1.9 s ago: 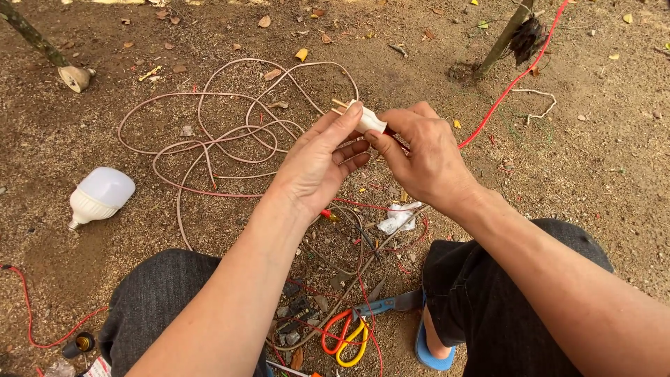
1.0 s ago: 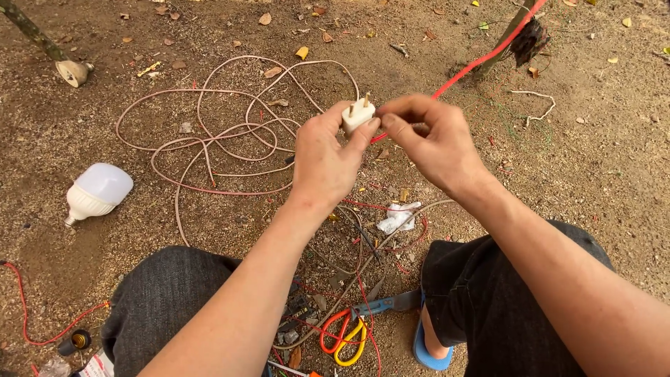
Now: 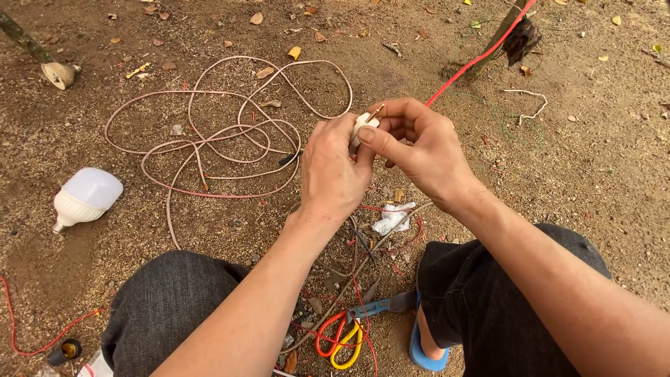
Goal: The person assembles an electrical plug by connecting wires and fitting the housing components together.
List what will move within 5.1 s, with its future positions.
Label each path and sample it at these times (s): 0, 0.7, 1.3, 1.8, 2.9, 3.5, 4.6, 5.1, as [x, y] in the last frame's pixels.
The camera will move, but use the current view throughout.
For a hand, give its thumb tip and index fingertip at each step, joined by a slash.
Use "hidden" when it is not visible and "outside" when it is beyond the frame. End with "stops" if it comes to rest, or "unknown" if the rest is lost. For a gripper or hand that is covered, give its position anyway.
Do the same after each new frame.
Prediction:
white two-pin plug body: [364, 127] [366, 126] [367, 124] [334, 112] [350, 124] [341, 153] [336, 198] [374, 207]
white plug cover: [361, 127] [364, 127] [365, 124] [335, 114] [354, 126] [344, 154] [337, 198] [375, 208]
red electrical cable: [471, 64] [475, 68] [470, 66] [501, 80] [512, 84] [493, 76] [462, 97] [496, 108]
left hand: [369, 137]/[369, 137] [368, 142]/[370, 137] [368, 143]/[369, 135] [357, 112]/[363, 113] [360, 101]/[352, 110] [357, 122]/[349, 131] [293, 243]/[297, 246] [314, 270]/[318, 271]
right hand: [359, 133]/[371, 115] [360, 140]/[374, 131] [358, 136]/[375, 131] [382, 122]/[369, 128] [367, 137]/[358, 146] [358, 162]/[355, 185] [350, 207]/[351, 216] [388, 216]/[390, 225]

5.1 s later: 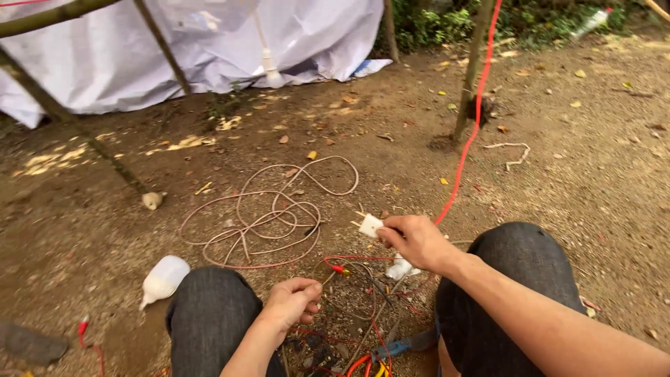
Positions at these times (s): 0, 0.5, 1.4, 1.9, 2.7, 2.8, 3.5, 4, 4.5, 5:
white two-pin plug body: [370, 225] [388, 212] [358, 171] [358, 175] [356, 180] [355, 181] [352, 182] [360, 166] [363, 156] [365, 156]
white plug cover: [371, 225] [389, 212] [361, 172] [361, 175] [357, 181] [357, 181] [359, 175] [367, 152] [373, 142] [390, 133]
red electrical cable: [476, 126] [503, 131] [499, 120] [501, 113] [499, 117] [500, 117] [499, 114] [497, 117] [501, 121] [499, 122]
left hand: [315, 289]/[320, 289] [322, 256]/[323, 256] [364, 166]/[340, 154] [361, 168]/[338, 158] [357, 172]/[353, 176] [354, 174]/[358, 179] [351, 170]/[351, 173] [358, 165]/[353, 143] [364, 159]/[348, 128] [356, 164]/[347, 129]
right hand: [383, 233]/[385, 241] [397, 220]/[403, 232] [361, 185]/[362, 185] [371, 173]/[360, 175] [369, 182]/[356, 181] [369, 183]/[356, 184] [366, 187]/[360, 181] [380, 168]/[375, 156] [381, 156]/[377, 143] [398, 147]/[393, 132]

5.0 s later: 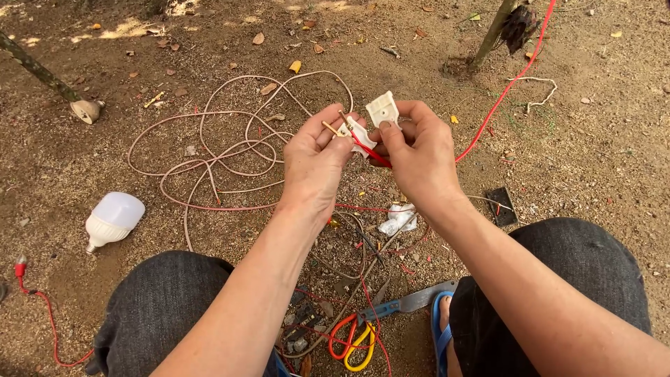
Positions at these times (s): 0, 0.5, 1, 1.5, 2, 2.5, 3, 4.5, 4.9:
white two-pin plug body: [357, 136] [363, 137] [362, 138] [361, 121] [361, 126] [364, 126] [366, 128] [354, 135] [352, 137]
white plug cover: [382, 110] [397, 111] [402, 111] [391, 103] [386, 117] [388, 118] [404, 99] [393, 110] [392, 102]
red electrical cable: [506, 91] [505, 91] [507, 89] [503, 75] [505, 72] [504, 72] [505, 74] [512, 80] [511, 81]
left hand: [347, 146]/[336, 107] [360, 143]/[343, 104] [357, 143]/[342, 106] [360, 135]/[345, 112] [357, 127]/[345, 123] [356, 126]/[349, 117] [364, 126]/[352, 115] [343, 121]/[340, 119] [336, 120]/[338, 114]
right hand: [391, 125]/[387, 109] [403, 133]/[416, 70] [411, 124]/[420, 71] [381, 132]/[364, 125] [371, 136]/[364, 135] [372, 135]/[367, 136] [374, 122]/[376, 113] [372, 140]/[369, 130] [375, 141]/[371, 133]

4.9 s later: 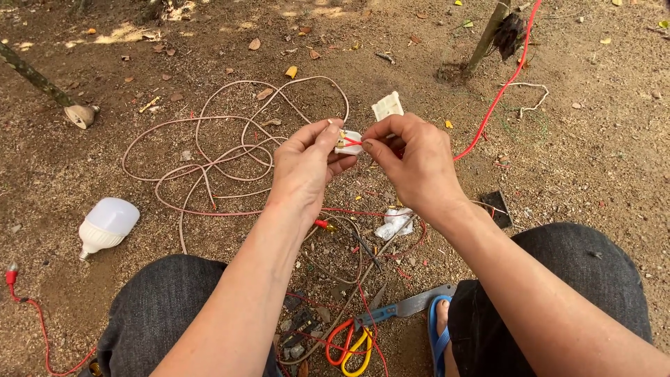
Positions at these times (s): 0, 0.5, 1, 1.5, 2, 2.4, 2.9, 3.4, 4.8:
white two-pin plug body: [349, 142] [345, 146] [352, 139] [352, 140] [355, 141] [358, 145] [357, 143] [355, 142] [362, 152]
white plug cover: [387, 108] [383, 113] [387, 101] [377, 142] [370, 155] [381, 146] [394, 124] [394, 125] [376, 132]
red electrical cable: [504, 88] [501, 84] [508, 88] [511, 89] [518, 90] [529, 94] [530, 95] [530, 95] [517, 89]
left hand: [333, 126]/[335, 119] [328, 126]/[332, 118] [340, 125]/[339, 118] [336, 124]/[337, 117] [340, 126]/[341, 118] [342, 133]/[345, 124] [337, 134]/[340, 119] [333, 128]/[338, 110] [353, 136]/[351, 103]
right hand: [371, 146]/[367, 138] [371, 155]/[366, 146] [375, 141]/[373, 135] [383, 128]/[375, 165] [381, 135]/[376, 174] [378, 150]/[383, 168] [383, 148]/[385, 158] [380, 144]/[382, 158] [365, 140]/[372, 149]

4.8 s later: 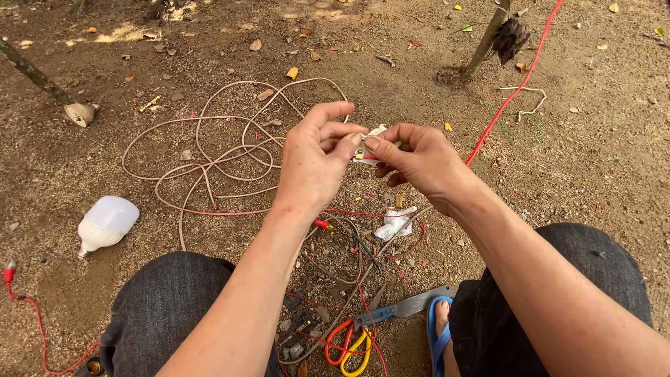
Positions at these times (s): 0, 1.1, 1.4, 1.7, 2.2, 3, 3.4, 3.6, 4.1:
white two-pin plug body: [363, 152] [363, 152] [364, 152] [367, 155] [370, 158] [381, 144] [385, 138] [384, 127] [380, 130]
white plug cover: [377, 132] [376, 128] [377, 128] [374, 130] [375, 130] [386, 117] [389, 111] [392, 101] [384, 105]
left hand: [354, 136]/[352, 103] [348, 130]/[346, 129] [351, 134]/[351, 132] [356, 135]/[350, 129] [358, 135]/[351, 128] [368, 140]/[359, 135] [375, 133]/[366, 124] [375, 127]/[363, 113] [378, 130]/[368, 121]
right hand: [366, 139]/[372, 150] [363, 142]/[368, 143] [364, 145]/[371, 145] [363, 145]/[368, 147] [367, 141]/[372, 147] [382, 123]/[384, 130] [386, 117]/[386, 125] [389, 106]/[387, 113] [385, 109]/[382, 116]

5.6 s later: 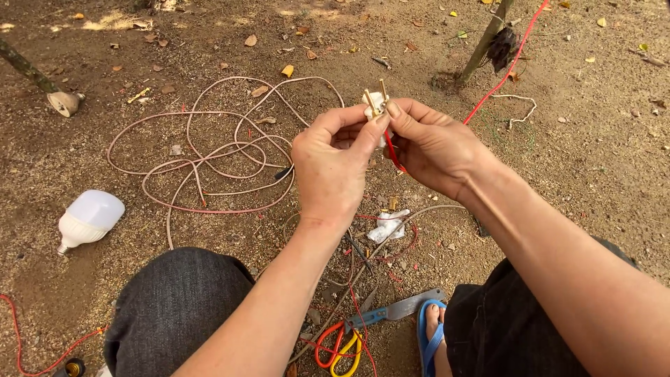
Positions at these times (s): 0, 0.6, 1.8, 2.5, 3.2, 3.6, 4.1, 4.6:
white two-pin plug body: [378, 117] [373, 105] [356, 116] [354, 121] [361, 128] [357, 138] [357, 143] [358, 145]
white plug cover: [373, 98] [373, 83] [368, 105] [370, 106] [377, 99] [366, 110] hidden hidden
red electrical cable: [500, 84] [488, 74] [492, 79] [498, 92] [500, 95] [503, 97] [511, 100] [512, 98]
left hand: [386, 119]/[377, 111] [373, 122]/[370, 104] [365, 123]/[354, 108] [361, 122]/[352, 115] [330, 101]/[334, 94] [345, 115]/[335, 109] [348, 114]/[340, 109] [341, 120]/[332, 117]
right hand: [387, 98]/[377, 105] [383, 96]/[372, 95] [373, 111]/[365, 114] [372, 110]/[368, 118] [372, 108]/[373, 118] [361, 118]/[362, 127] [362, 120]/[363, 133] [361, 123]/[364, 135]

